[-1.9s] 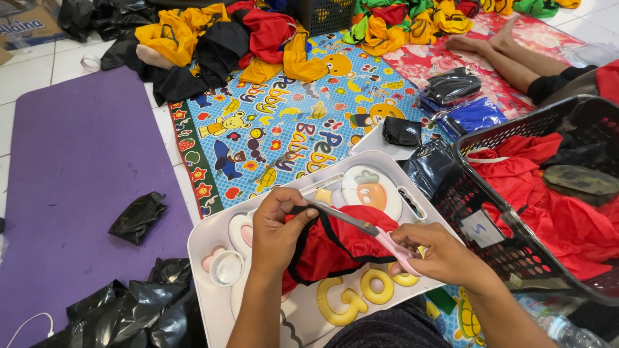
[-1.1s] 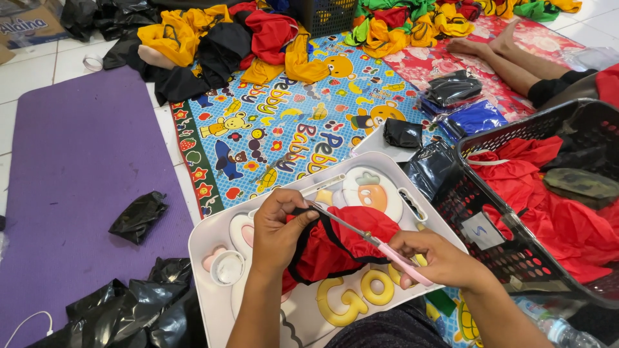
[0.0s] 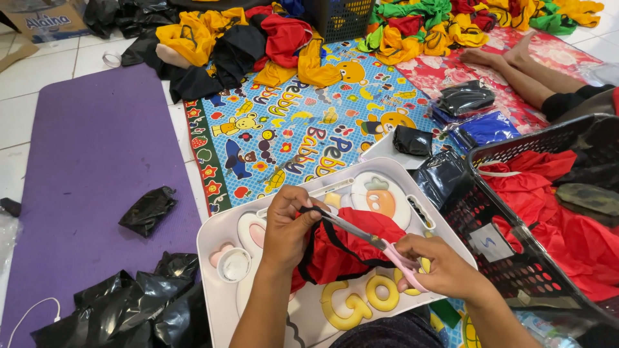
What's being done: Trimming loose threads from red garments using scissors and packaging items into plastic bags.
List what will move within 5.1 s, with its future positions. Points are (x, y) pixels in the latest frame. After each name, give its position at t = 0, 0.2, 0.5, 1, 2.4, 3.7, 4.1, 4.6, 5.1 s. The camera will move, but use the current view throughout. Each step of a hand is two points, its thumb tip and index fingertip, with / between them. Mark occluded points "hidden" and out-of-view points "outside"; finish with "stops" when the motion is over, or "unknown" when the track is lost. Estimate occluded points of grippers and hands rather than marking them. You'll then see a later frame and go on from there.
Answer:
pink-handled scissors: (377, 242) (376, 243) (376, 243) (386, 236) (400, 198) (383, 182) (379, 179) (368, 180) (409, 171)
red garment with black trim: (343, 248) (343, 249) (344, 249) (344, 247) (346, 244) (354, 249) (351, 250) (356, 252) (353, 237)
left hand: (320, 213)/(306, 206) (317, 215)/(303, 206) (316, 217)/(303, 208) (317, 217)/(302, 208) (328, 209)/(334, 203) (355, 228)/(335, 229) (347, 222)/(332, 219) (351, 227)/(337, 225) (316, 205)/(316, 206)
right hand: (394, 289)/(390, 263) (394, 290)/(388, 262) (393, 287)/(391, 266) (398, 287)/(398, 262) (391, 243)/(398, 223) (373, 224)/(383, 208) (370, 223)/(381, 208) (361, 226)/(373, 207) (394, 204)/(407, 199)

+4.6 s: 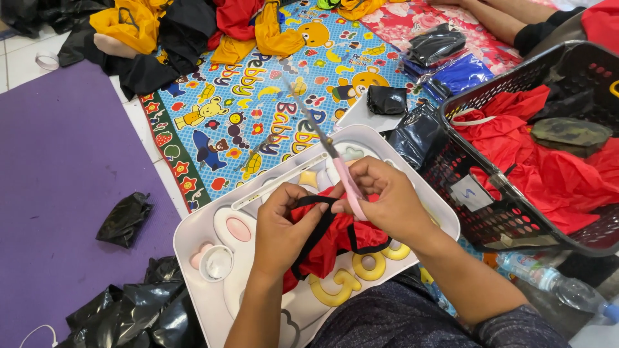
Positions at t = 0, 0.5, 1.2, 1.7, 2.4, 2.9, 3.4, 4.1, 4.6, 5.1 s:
pink-handled scissors: (334, 155) (376, 137) (424, 154) (396, 165) (330, 175) (413, 161) (438, 143) (368, 174) (357, 169) (345, 173)
red garment with black trim: (331, 232) (325, 218) (310, 209) (301, 219) (309, 211) (321, 212) (329, 209) (331, 229) (340, 230) (341, 237)
left hand: (323, 207)/(309, 207) (282, 190)/(281, 192) (228, 177)/(213, 188) (217, 172)/(212, 156) (304, 191)/(280, 161) (249, 189)/(255, 195) (259, 183)/(258, 196) (305, 203)/(300, 193) (325, 206)/(323, 193) (329, 214)/(313, 196)
right hand: (332, 205)/(344, 183) (365, 175)/(377, 169) (382, 179)/(406, 168) (367, 192)/(385, 180) (328, 203)/(344, 198) (377, 188)/(397, 177) (396, 175)/(418, 164) (341, 215)/(360, 193) (339, 200)/(353, 190) (346, 203)/(357, 189)

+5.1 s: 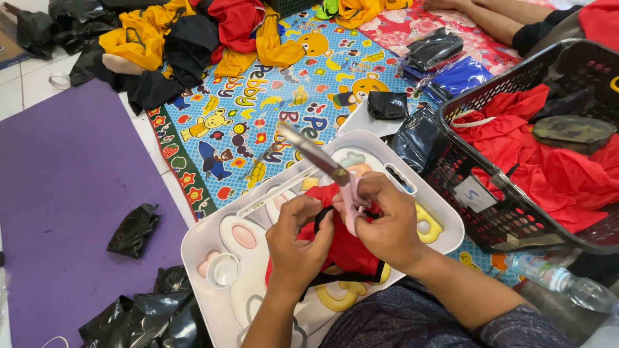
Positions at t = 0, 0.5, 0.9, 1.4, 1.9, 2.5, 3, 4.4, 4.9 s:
pink-handled scissors: (343, 178) (413, 151) (343, 179) (409, 174) (457, 169) (453, 140) (346, 181) (376, 157) (369, 162)
red garment with black trim: (341, 242) (345, 231) (338, 241) (336, 226) (338, 219) (327, 208) (316, 226) (331, 229) (330, 224)
left hand: (329, 219)/(312, 201) (321, 211)/(315, 190) (330, 217)/(322, 199) (280, 192)/(277, 210) (262, 192)/(265, 210) (262, 194)/(258, 200) (316, 201)/(313, 209) (295, 204)/(307, 208) (280, 192)/(297, 205)
right hand: (346, 208)/(355, 193) (372, 192)/(390, 172) (354, 206)/(361, 191) (384, 178)/(401, 174) (412, 177)/(436, 174) (414, 168)/(436, 158) (335, 223)/(354, 204) (358, 202)/(370, 189) (358, 207)/(371, 192)

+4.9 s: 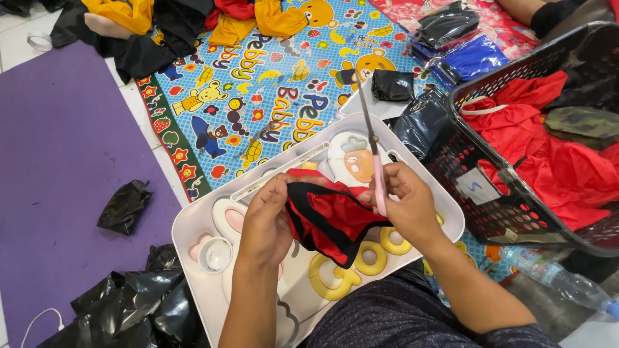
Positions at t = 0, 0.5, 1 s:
pink-handled scissors: (374, 149) (371, 190) (362, 172)
red garment with black trim: (331, 215) (323, 219) (328, 228)
left hand: (279, 181)/(297, 194) (267, 181)/(294, 188) (313, 204)/(308, 202)
right hand: (360, 196)/(375, 181) (379, 240)/(392, 208) (349, 228)/(362, 192)

